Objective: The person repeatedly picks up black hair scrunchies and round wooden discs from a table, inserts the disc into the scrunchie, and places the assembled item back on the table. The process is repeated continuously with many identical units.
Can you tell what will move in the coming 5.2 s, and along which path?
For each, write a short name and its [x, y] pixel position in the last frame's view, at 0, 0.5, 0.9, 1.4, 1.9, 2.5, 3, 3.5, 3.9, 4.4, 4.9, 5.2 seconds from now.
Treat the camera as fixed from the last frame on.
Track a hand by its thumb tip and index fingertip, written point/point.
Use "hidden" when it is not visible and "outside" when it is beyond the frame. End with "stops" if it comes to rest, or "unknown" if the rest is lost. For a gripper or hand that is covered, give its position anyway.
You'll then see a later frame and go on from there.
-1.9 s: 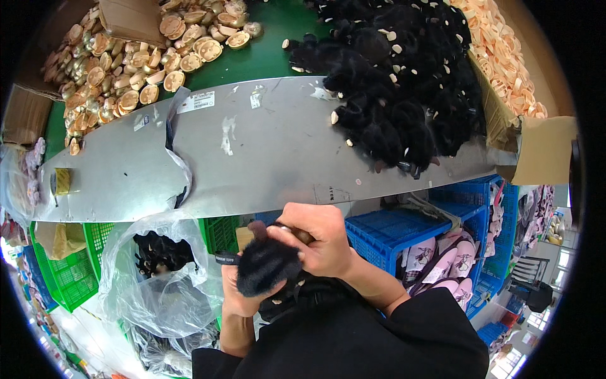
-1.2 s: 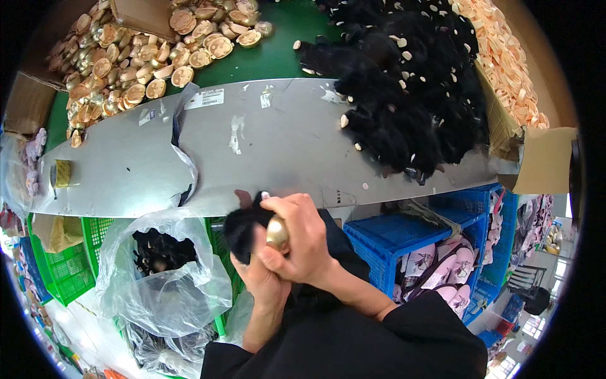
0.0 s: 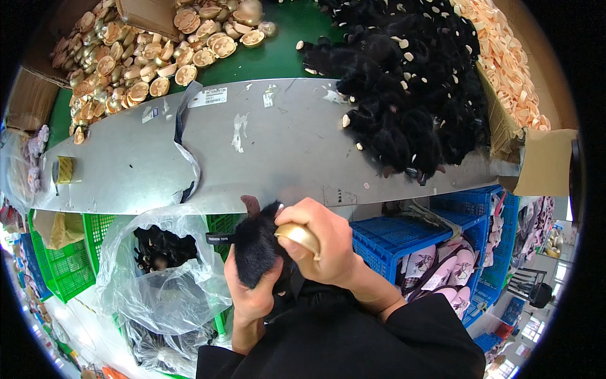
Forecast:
black plush toy with brown horns: [258, 246] [253, 242] [262, 255] [277, 260] [274, 242] [272, 243] [259, 242] [260, 240] [264, 222] [263, 202] [283, 249] [296, 263]
gold plastic doll face: [299, 239] [283, 247] [299, 242] [301, 229] [310, 240] [303, 228] [287, 247] [282, 247] [283, 237] hidden hidden hidden
left hand: [277, 258]/[259, 232] [273, 255]/[267, 244] [265, 277]/[271, 236] [278, 283]/[285, 243] [283, 248]/[275, 233] [285, 240]/[272, 231] [277, 249]/[261, 235] [265, 253]/[264, 230] [261, 240]/[266, 213] [266, 190]/[250, 187] [286, 249]/[268, 237] [301, 260]/[276, 261]
right hand: [272, 237]/[280, 218] [268, 265]/[270, 223] [280, 267]/[286, 236] [283, 246]/[288, 222] [308, 258]/[303, 219] [279, 231]/[292, 195] [287, 250]/[279, 199] [290, 265]/[277, 236] [284, 259]/[269, 215] [271, 219]/[271, 194] [286, 284]/[304, 246] [287, 279]/[306, 257]

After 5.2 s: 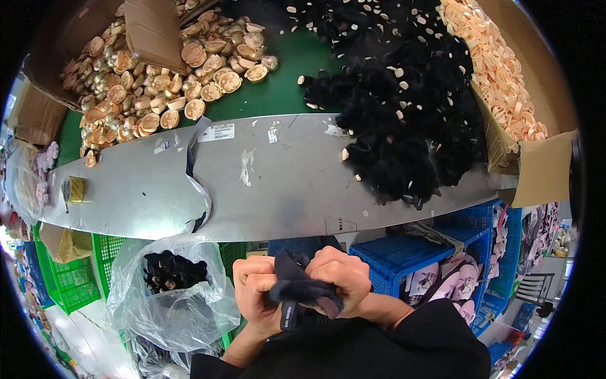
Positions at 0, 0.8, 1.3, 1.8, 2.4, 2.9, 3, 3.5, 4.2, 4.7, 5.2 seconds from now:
black plush toy with brown horns: [301, 287] [312, 259] [291, 263] [288, 271] [300, 264] [301, 280] [301, 279] [303, 248] [293, 250] [277, 250] [292, 256]
peach slotted plastic disc: hidden hidden hidden hidden hidden hidden hidden hidden hidden [465, 98] [454, 94]
left hand: [306, 284]/[283, 285] [298, 290]/[274, 271] [282, 271]/[274, 273] [280, 271]/[271, 277] [296, 285]/[287, 243] [301, 293]/[298, 259] [301, 291]/[299, 257] [302, 263]/[283, 246] [284, 264]/[274, 237] [268, 265]/[251, 232] [284, 266]/[276, 242]
right hand: [293, 301]/[310, 282] [303, 273]/[317, 234] [284, 289]/[281, 239] [285, 294]/[273, 255] [308, 260]/[296, 264] [311, 269]/[290, 268] [313, 268]/[292, 264] [474, 107]/[479, 97] [462, 80]/[464, 79] [464, 100]/[470, 86] [460, 99]/[455, 94]

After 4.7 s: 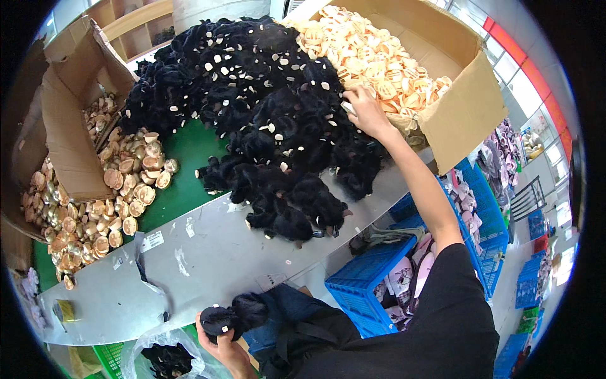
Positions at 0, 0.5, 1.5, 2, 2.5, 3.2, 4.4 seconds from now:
black plush toy with brown horns: [232, 316] [239, 317] [237, 326] [238, 332] [241, 334] [233, 323] [229, 309]
peach slotted plastic disc: [349, 108] [318, 122] [242, 317] [246, 323] [253, 327] [238, 323] [239, 312]
left hand: [229, 330]/[207, 309] [235, 327]/[223, 311] [253, 325]/[241, 314] [258, 322]/[237, 315] [244, 325]/[238, 320] [220, 322]/[216, 308] [236, 313]/[230, 318]
right hand: [349, 111]/[349, 94] [324, 124]/[321, 120] [230, 291]/[230, 299] [228, 295]/[238, 302] [231, 297]/[248, 315] [230, 335]/[245, 314] [236, 296]/[226, 296]

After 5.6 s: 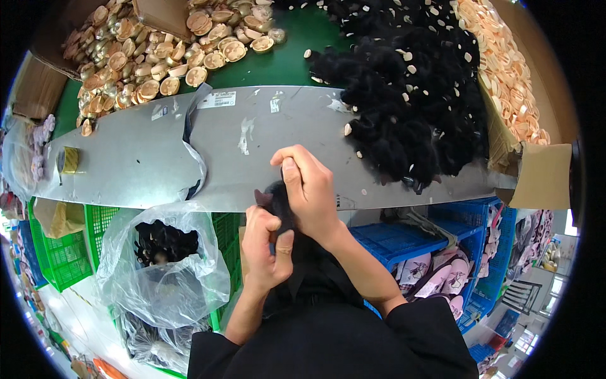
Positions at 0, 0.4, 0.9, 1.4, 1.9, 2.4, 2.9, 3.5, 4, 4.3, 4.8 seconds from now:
black plush toy with brown horns: [279, 207] [269, 210] [267, 197] [265, 205] [269, 206] [267, 206] [255, 206] [278, 219] [272, 217] [134, 268] hidden
gold plastic doll face: hidden hidden [266, 185] [249, 206] [257, 208] [252, 207] [240, 205] [276, 216] [274, 211] hidden hidden
left hand: [293, 229]/[278, 233] [240, 215]/[246, 217] [266, 219]/[250, 190] [246, 213]/[247, 200] [271, 224]/[260, 203] [255, 224]/[244, 200] [242, 217]/[226, 197] [262, 226]/[259, 203] outside unknown
right hand: [282, 160]/[278, 159] [273, 228]/[273, 178] [285, 216]/[276, 197] [282, 219]/[281, 187] [290, 213]/[291, 184] [308, 201]/[303, 178] [300, 213]/[290, 193] [297, 210]/[295, 176] [287, 200]/[287, 166] [167, 275]/[149, 254] [219, 151]/[210, 145]

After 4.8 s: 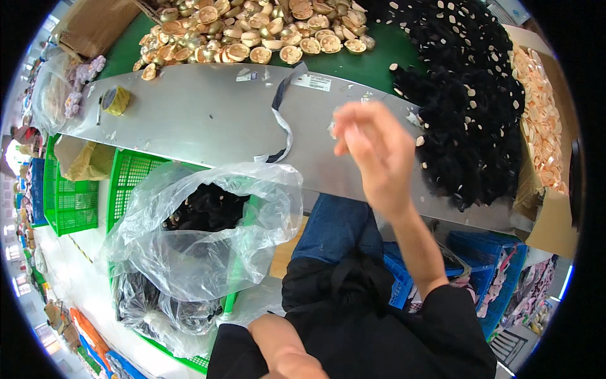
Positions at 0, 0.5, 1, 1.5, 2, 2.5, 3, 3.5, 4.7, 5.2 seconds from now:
gold plastic doll face: hidden hidden hidden [341, 56] [359, 77] [434, 99] [424, 137] [401, 200] [399, 209] [382, 220]
black plush toy with brown horns: [414, 85] [414, 85] [414, 85] [414, 85] [414, 85] [414, 85] [400, 77] [337, 201] [359, 220] [348, 212]
black and white fabric strip: [276, 110] [287, 133] [323, 139] [313, 134] stops
right hand: [343, 125]/[332, 118] [271, 69]/[267, 57] [306, 71]/[310, 59] [328, 60]/[339, 55] [355, 77]/[359, 74] [435, 88]/[429, 93] [396, 92]/[401, 75] [373, 196]/[381, 172] [375, 201]/[370, 205] [358, 213]/[360, 204]

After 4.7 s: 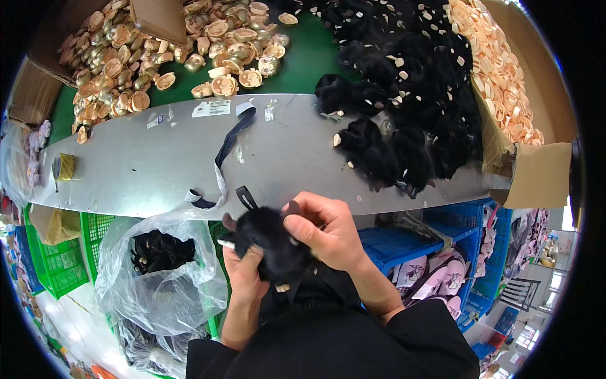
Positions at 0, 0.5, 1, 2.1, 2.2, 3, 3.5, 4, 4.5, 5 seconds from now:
gold plastic doll face: [317, 223] [304, 236] [303, 235] [302, 228] [300, 235] [304, 239] [295, 240] [286, 227] [285, 225] [293, 250]
black plush toy with brown horns: [270, 245] [256, 239] [256, 242] [247, 239] [246, 240] [250, 245] [252, 244] [251, 235] [249, 233] [264, 253]
left hand: [257, 241]/[253, 216] [264, 237]/[248, 210] [257, 248]/[253, 213] [261, 240]/[236, 202] [261, 243]/[238, 205] [263, 251]/[248, 217] [262, 249]/[248, 226] [270, 239]/[261, 224] [261, 235]/[258, 225] [265, 242]/[271, 234]
right hand: [283, 223]/[285, 225] [275, 235]/[276, 224] [281, 228]/[277, 225] [285, 234]/[288, 203] [282, 241]/[285, 212] [282, 245]/[281, 227] [273, 237]/[280, 219] [263, 222]/[277, 206] [268, 218]/[278, 201] [270, 252]/[278, 226]

